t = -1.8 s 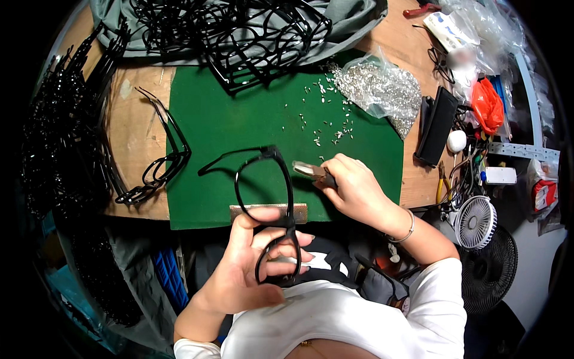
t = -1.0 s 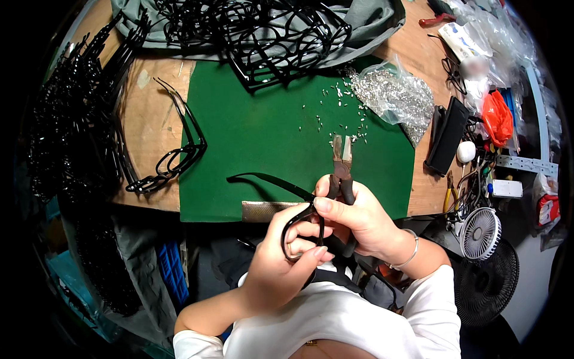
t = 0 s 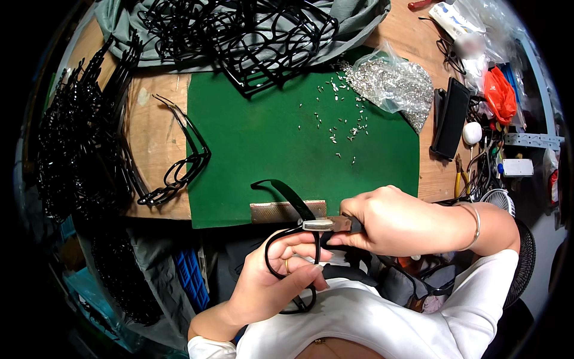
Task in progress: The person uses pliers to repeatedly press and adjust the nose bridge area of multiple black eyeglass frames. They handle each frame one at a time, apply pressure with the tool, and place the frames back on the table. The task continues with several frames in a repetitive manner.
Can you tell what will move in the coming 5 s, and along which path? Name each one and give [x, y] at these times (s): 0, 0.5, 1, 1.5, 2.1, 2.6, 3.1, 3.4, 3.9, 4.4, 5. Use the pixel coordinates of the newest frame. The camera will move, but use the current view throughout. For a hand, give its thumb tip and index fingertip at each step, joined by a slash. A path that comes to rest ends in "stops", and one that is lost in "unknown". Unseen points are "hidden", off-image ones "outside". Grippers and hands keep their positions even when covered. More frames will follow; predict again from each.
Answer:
flat-nose pliers: [339, 224] [334, 186] [339, 180] [359, 186] [362, 189] [376, 152] [347, 159] [347, 161] [383, 189] [381, 192] [354, 233]
black eyeglass frame: [300, 260] [297, 252] [187, 162] [190, 181] stops
black eyeglass frame: hidden hidden hidden [272, 66] [343, 118] [264, 172] [275, 183] [273, 173] [291, 160] stops
left hand: [311, 272]/[313, 232] [305, 260]/[303, 218] [190, 163]/[175, 149] [295, 57]/[292, 56] [358, 173]/[318, 115] [321, 257]/[247, 175] [325, 257]/[265, 189] [329, 246]/[260, 177] [348, 218]/[292, 166] [338, 239]/[282, 160] [331, 241]/[279, 163]
right hand: [337, 243]/[352, 225] [331, 203]/[336, 188] [334, 195]/[338, 187] [351, 203]/[355, 192] [364, 198]/[354, 169] [373, 168]/[372, 153] [356, 167]/[356, 159] [353, 170]/[358, 161] [350, 207]/[354, 198] [357, 230]/[352, 219] [348, 251]/[362, 237]

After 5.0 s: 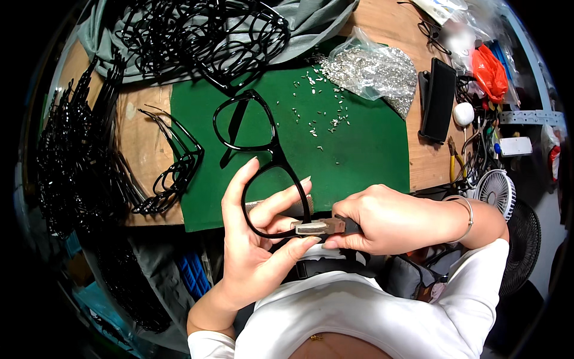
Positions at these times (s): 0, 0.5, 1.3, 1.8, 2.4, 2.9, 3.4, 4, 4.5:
flat-nose pliers: [336, 226] [352, 183] [333, 173] [327, 166] [336, 219] [340, 183] [336, 168] [353, 181] [347, 163]
black eyeglass frame: [265, 159] [261, 193] [301, 214] [303, 237] [295, 255] [299, 249] [192, 175] [188, 192] [188, 192]
black eyeglass frame: hidden hidden hidden hidden hidden hidden hidden [257, 56] [301, 133]
left hand: [309, 236]/[251, 163] [306, 258]/[255, 191] [315, 227]/[292, 189] [310, 252]/[298, 201] [303, 269]/[306, 227] [307, 263]/[307, 220] [195, 180]/[173, 158] [256, 68]/[246, 61] [190, 126]/[217, 146]
right hand: [330, 245]/[347, 230] [346, 202]/[351, 185] [303, 189]/[310, 184] [313, 192]/[315, 197] [328, 243]/[339, 225] [336, 204]/[340, 190] [329, 184]/[331, 170] [344, 196]/[344, 181] [349, 177]/[345, 149]

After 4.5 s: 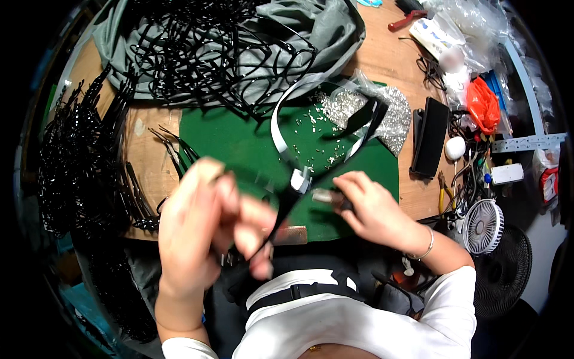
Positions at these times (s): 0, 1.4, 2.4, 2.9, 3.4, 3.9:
flat-nose pliers: [339, 198] [348, 219] [341, 237] [325, 187] [314, 183] [328, 195]
black eyeglass frame: [300, 184] [272, 186] [270, 185] [276, 236] [291, 251] [299, 236]
left hand: [207, 173]/[227, 189] [319, 261]/[262, 190] [311, 261]/[259, 188] [300, 288]/[266, 228] [301, 268]/[296, 243] [312, 251]/[297, 215]
right hand: [341, 211]/[338, 186] [330, 254]/[327, 244] [330, 260]/[331, 246] [332, 197]/[334, 187] [323, 192]/[327, 184] [304, 211]/[308, 212]

